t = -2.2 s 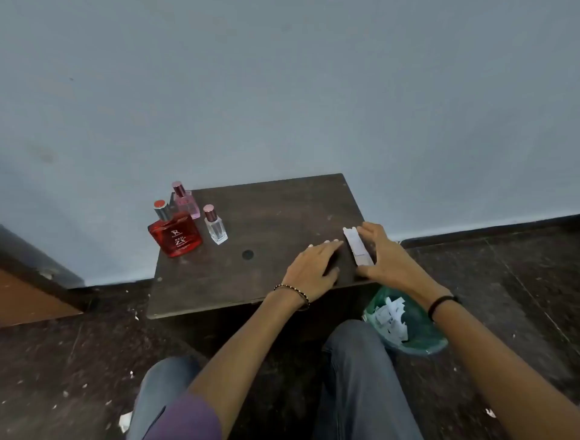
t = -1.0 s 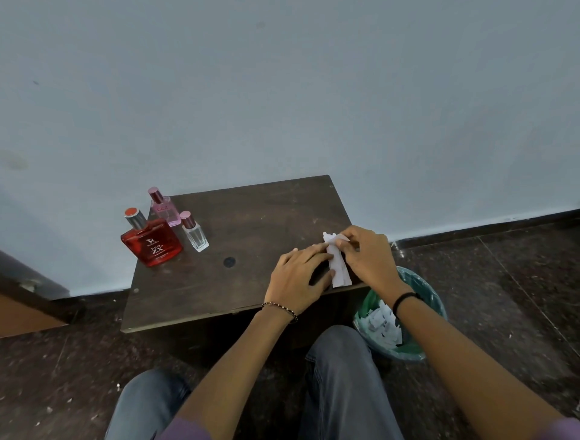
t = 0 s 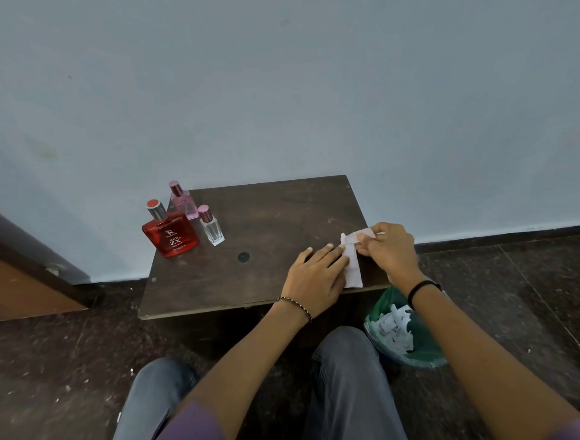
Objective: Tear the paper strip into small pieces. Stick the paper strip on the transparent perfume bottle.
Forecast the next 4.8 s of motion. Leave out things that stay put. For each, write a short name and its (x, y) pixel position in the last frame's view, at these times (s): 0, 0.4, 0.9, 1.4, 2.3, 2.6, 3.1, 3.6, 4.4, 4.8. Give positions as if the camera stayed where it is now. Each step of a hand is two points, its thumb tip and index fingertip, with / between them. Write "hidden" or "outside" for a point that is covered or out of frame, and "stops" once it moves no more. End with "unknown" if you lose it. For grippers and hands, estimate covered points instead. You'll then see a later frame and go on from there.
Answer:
clear glass perfume bottle: (213, 231) (213, 231) (213, 231) (213, 231) (213, 231) (213, 231) (212, 227) (261, 249) (299, 283) (314, 283)
pink metallic bottle cap: (206, 213) (206, 213) (206, 213) (206, 213) (206, 213) (206, 213) (207, 213) (255, 217) (266, 235) (267, 243)
small white paper piece: (359, 236) (358, 234) (290, 256) (313, 261) (290, 257) (252, 250) (230, 266) (243, 273) (271, 255) (277, 261)
left hand: (341, 272)/(344, 258) (336, 262)/(341, 250) (285, 252)/(288, 254) (303, 252)/(310, 255) (281, 246)/(285, 248) (251, 246)/(244, 243) (219, 259)/(224, 252) (231, 266)/(242, 257) (271, 223)/(278, 238) (270, 235)/(277, 247)
right hand: (357, 237)/(361, 236) (361, 233)/(362, 235) (295, 259)/(290, 250) (314, 246)/(315, 240) (297, 244)/(304, 244) (255, 251)/(259, 247) (191, 239)/(211, 216) (246, 234)/(250, 247) (282, 267)/(271, 278) (303, 263)/(281, 264)

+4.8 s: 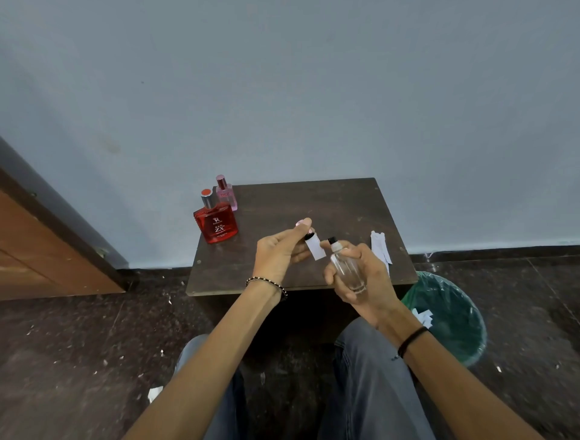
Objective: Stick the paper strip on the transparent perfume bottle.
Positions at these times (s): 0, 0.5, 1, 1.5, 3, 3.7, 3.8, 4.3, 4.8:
clear glass perfume bottle: (348, 269) (334, 253) (326, 252) (340, 251) (338, 255) (346, 256) (351, 252) (339, 243) (324, 246)
pink metallic bottle cap: (307, 231) (308, 232) (307, 232) (311, 232) (309, 229) (309, 230) (309, 227) (312, 217) (318, 216)
small white paper piece: (315, 248) (317, 244) (314, 243) (321, 241) (321, 239) (322, 242) (321, 239) (318, 229) (309, 224)
left hand: (311, 223)/(315, 235) (311, 224)/(315, 234) (309, 222)/(314, 232) (313, 221)/(319, 232) (314, 218)/(320, 226) (312, 220)/(317, 228) (312, 217)/(316, 224) (313, 207)/(319, 218) (321, 209)/(328, 220)
right hand: (340, 250)/(320, 250) (322, 247)/(316, 233) (314, 243)/(313, 231) (324, 244)/(321, 228) (326, 246)/(323, 227) (333, 250)/(347, 245) (335, 246)/(352, 238) (325, 239)/(331, 229) (327, 225)/(321, 223)

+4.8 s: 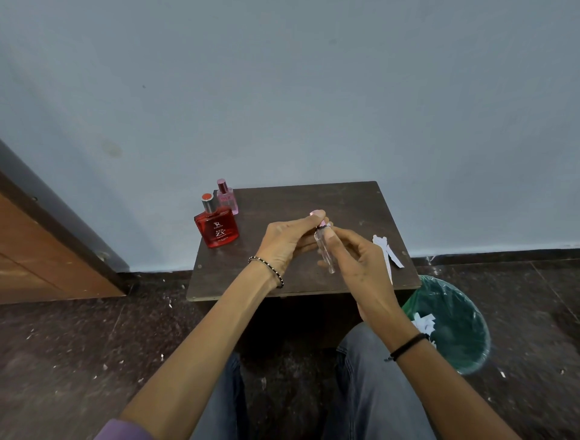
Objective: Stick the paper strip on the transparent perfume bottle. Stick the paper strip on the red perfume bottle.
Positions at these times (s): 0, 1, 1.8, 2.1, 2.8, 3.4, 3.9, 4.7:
clear glass perfume bottle: (325, 251) (314, 210) (292, 189) (292, 191) stops
pink metallic bottle cap: (320, 220) (305, 186) (292, 169) (292, 174) stops
small white paper piece: (310, 229) (297, 221) (294, 208) stops
left hand: (323, 214)/(329, 224) (294, 221)/(291, 211) (292, 205)/(275, 198) (292, 205)/(276, 197) (295, 211)/(277, 203) (280, 215)/(275, 209) (335, 243)/(337, 241) (379, 272)/(377, 240)
right hand: (329, 230)/(323, 227) (305, 202)/(313, 193) (287, 183)/(293, 173) (287, 188)/(293, 178) (287, 190)/(294, 180) (297, 200)/(306, 181) (355, 247)/(358, 233) (382, 267)/(388, 238)

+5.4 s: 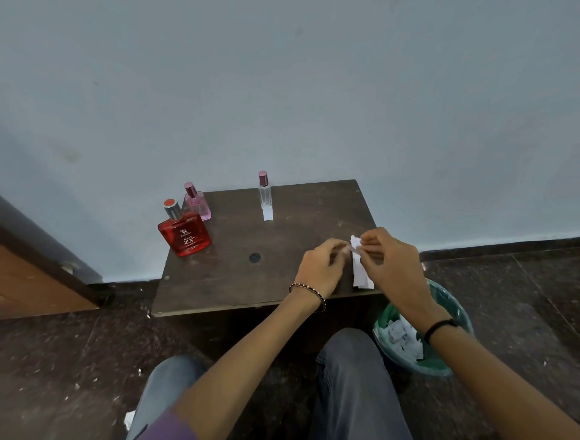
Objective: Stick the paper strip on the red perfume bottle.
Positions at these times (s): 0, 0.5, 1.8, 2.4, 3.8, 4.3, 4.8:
red perfume bottle: (185, 234) (185, 234) (283, 264) (312, 289) (333, 288) (314, 281) (313, 274)
silver cap with red top: (172, 209) (172, 209) (265, 221) (292, 242) (279, 245) (279, 240) (286, 241)
small white paper piece: (354, 249) (261, 253) (251, 260) hidden (296, 254) (295, 255) (301, 252)
left hand: (343, 250)/(347, 246) (264, 251)/(269, 253) (241, 255)/(252, 252) (305, 232)/(306, 252) (288, 227)/(292, 236) (287, 225)/(295, 237) (294, 225)/(300, 235)
right hand: (359, 252)/(362, 242) (266, 259)/(271, 251) (274, 255)/(268, 242) (303, 276)/(296, 261) (317, 287)/(306, 238) (289, 295)/(300, 240) (289, 289)/(307, 233)

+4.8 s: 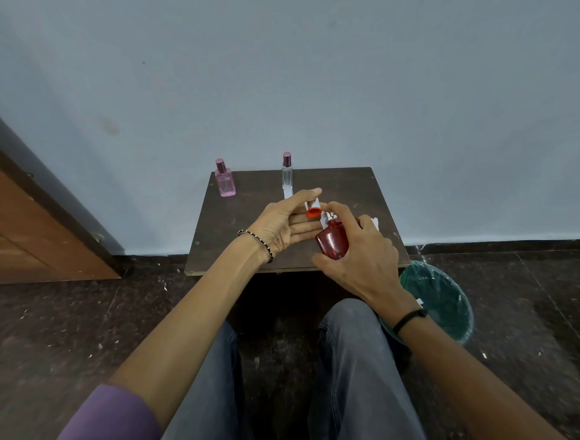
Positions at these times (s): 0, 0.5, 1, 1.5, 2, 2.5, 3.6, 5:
red perfume bottle: (333, 241) (347, 234) (340, 247) (325, 240) (326, 245) (326, 242) (341, 188) (318, 169)
silver cap with red top: (313, 208) (309, 207) (304, 199) (314, 200) (316, 203) (318, 199) (337, 155) (321, 146)
small white paper piece: (324, 220) (325, 216) (318, 203) hidden hidden hidden (313, 201) (320, 190)
left hand: (322, 194)/(324, 206) (317, 193)/(320, 201) (310, 187)/(314, 196) (322, 191)/(322, 201) (323, 202)/(320, 211) (331, 201)/(321, 215) (310, 205)/(310, 197) (316, 186)/(316, 187)
right hand: (313, 251)/(331, 203) (320, 250)/(357, 209) (336, 224)/(313, 226) (339, 215)/(320, 221) (338, 217)/(323, 231) (341, 217)/(327, 229) (339, 176)/(343, 171) (320, 170)/(322, 159)

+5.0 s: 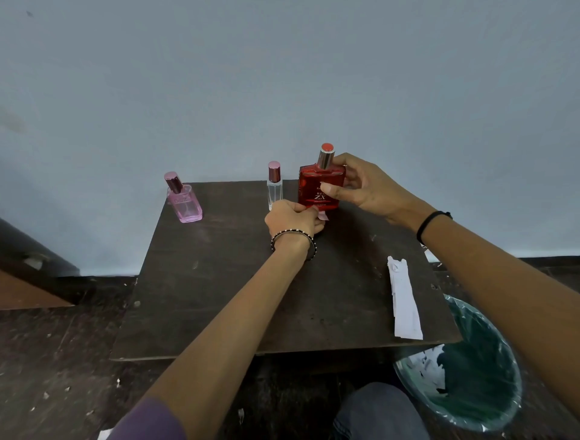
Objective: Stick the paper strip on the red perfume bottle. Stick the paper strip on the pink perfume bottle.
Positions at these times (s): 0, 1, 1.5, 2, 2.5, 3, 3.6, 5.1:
small white paper piece: hidden hidden hidden (406, 294) (401, 286) (411, 281) (435, 274) (199, 262)
long white paper strip: (403, 298) (403, 298) (412, 318) (412, 328) (411, 323) (408, 324) (407, 315) (384, 316)
left hand: (317, 208)/(316, 213) (377, 301)/(383, 283) (389, 310)/(387, 271) (394, 295)/(388, 280) (389, 304)/(392, 292) (386, 308)/(391, 295) (384, 308)/(389, 295) (195, 247)/(194, 235)
right hand: (323, 189)/(326, 171) (398, 325)/(402, 275) (402, 318)/(399, 284) (395, 301)/(406, 275) (409, 279)/(404, 280) (402, 281)/(405, 283) (437, 274)/(444, 272) (211, 266)/(223, 258)

